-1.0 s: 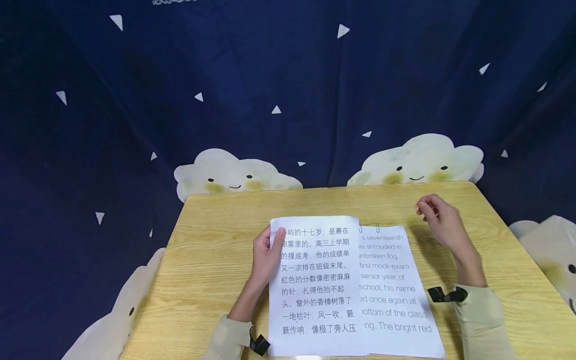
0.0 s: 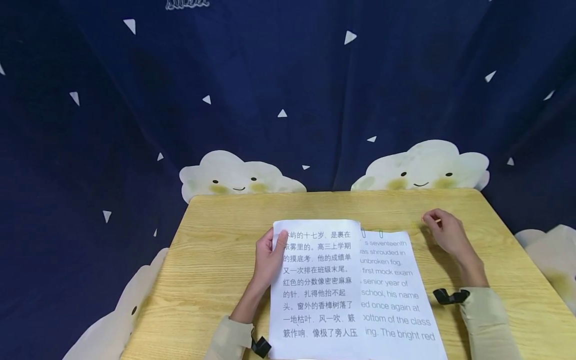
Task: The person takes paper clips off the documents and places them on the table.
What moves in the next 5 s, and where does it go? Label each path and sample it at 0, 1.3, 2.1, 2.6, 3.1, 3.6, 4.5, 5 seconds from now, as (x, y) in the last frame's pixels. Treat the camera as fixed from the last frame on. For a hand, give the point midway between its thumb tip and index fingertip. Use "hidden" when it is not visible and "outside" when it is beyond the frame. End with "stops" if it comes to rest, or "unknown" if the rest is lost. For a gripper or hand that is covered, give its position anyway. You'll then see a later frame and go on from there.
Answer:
white document with Chinese text: (319, 287) (317, 286) (313, 284) (311, 283) (302, 288) (289, 289) (270, 281) (270, 279)
left hand: (292, 230) (290, 231) (286, 229) (285, 229) (274, 233) (263, 236) (249, 232) (248, 232)
right hand: (426, 216) (425, 223) (423, 223) (424, 223) (427, 222) (429, 226) stops

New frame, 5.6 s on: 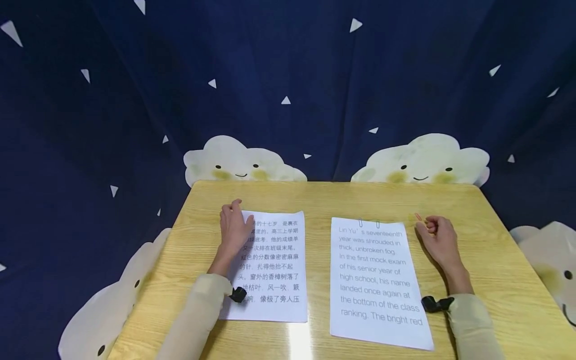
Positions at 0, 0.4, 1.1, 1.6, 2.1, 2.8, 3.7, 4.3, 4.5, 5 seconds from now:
white document with English text: (375, 280) (375, 280) (375, 280) (375, 279) (376, 277) (375, 279) (369, 278) (353, 278) (351, 279) (345, 279)
green paper clip: (377, 224) (377, 224) (377, 224) (377, 224) (379, 224) (377, 222) (374, 221) (358, 215) (357, 216) (352, 215)
left hand: (250, 208) (303, 215) (327, 218) (337, 216) (341, 228) (345, 227) (340, 224) (321, 222) (319, 221) (314, 220)
right hand: (425, 222) (423, 224) (424, 225) (424, 225) (424, 224) (424, 224) (423, 224) (425, 223) (424, 222) (408, 214)

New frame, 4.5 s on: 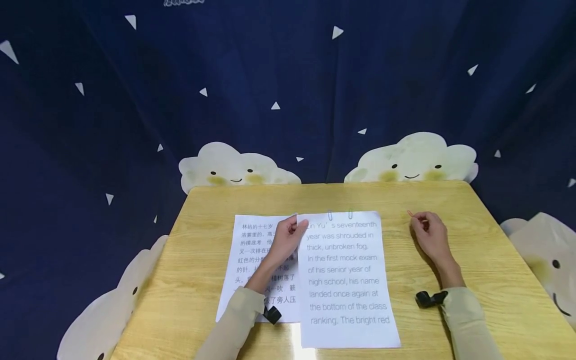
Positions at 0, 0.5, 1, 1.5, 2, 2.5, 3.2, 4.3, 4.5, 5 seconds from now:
right hand: (416, 218) (400, 211) (382, 208) (363, 208) (352, 217) stops

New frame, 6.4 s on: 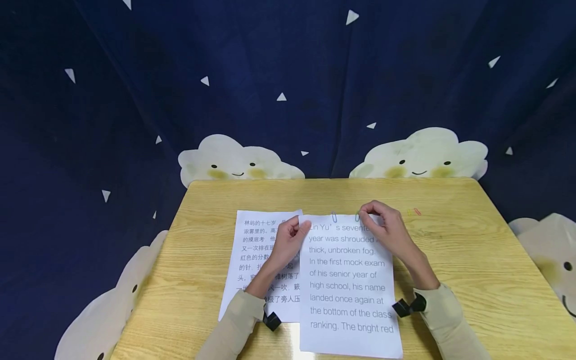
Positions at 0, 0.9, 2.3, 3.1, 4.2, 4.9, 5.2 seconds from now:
green paper clip: (357, 217) (358, 215) (360, 213) (368, 211) (379, 208) (386, 207) (388, 207)
right hand: (362, 214) (362, 214) (365, 212) (373, 209) (384, 204) (391, 204) (393, 204)

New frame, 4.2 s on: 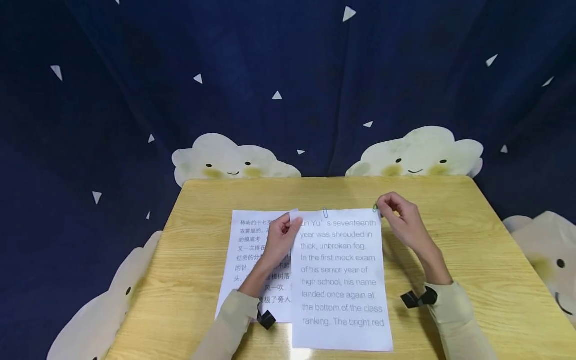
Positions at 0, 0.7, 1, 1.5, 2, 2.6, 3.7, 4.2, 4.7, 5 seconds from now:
green paper clip: (375, 208) (382, 207) (385, 207) (390, 206) (393, 207) (398, 209) (404, 216) stops
right hand: (380, 204) (387, 204) (389, 204) (395, 203) (396, 206) (401, 207) (408, 213) (410, 216) stops

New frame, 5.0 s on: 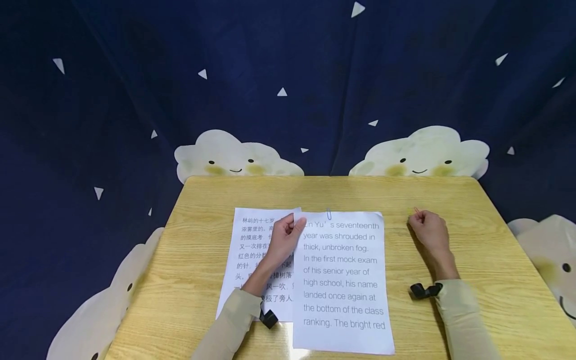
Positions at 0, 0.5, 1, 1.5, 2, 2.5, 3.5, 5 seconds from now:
right hand: (416, 220) (416, 222) (415, 221) (418, 219) (425, 212) (413, 204) (379, 206) (359, 220)

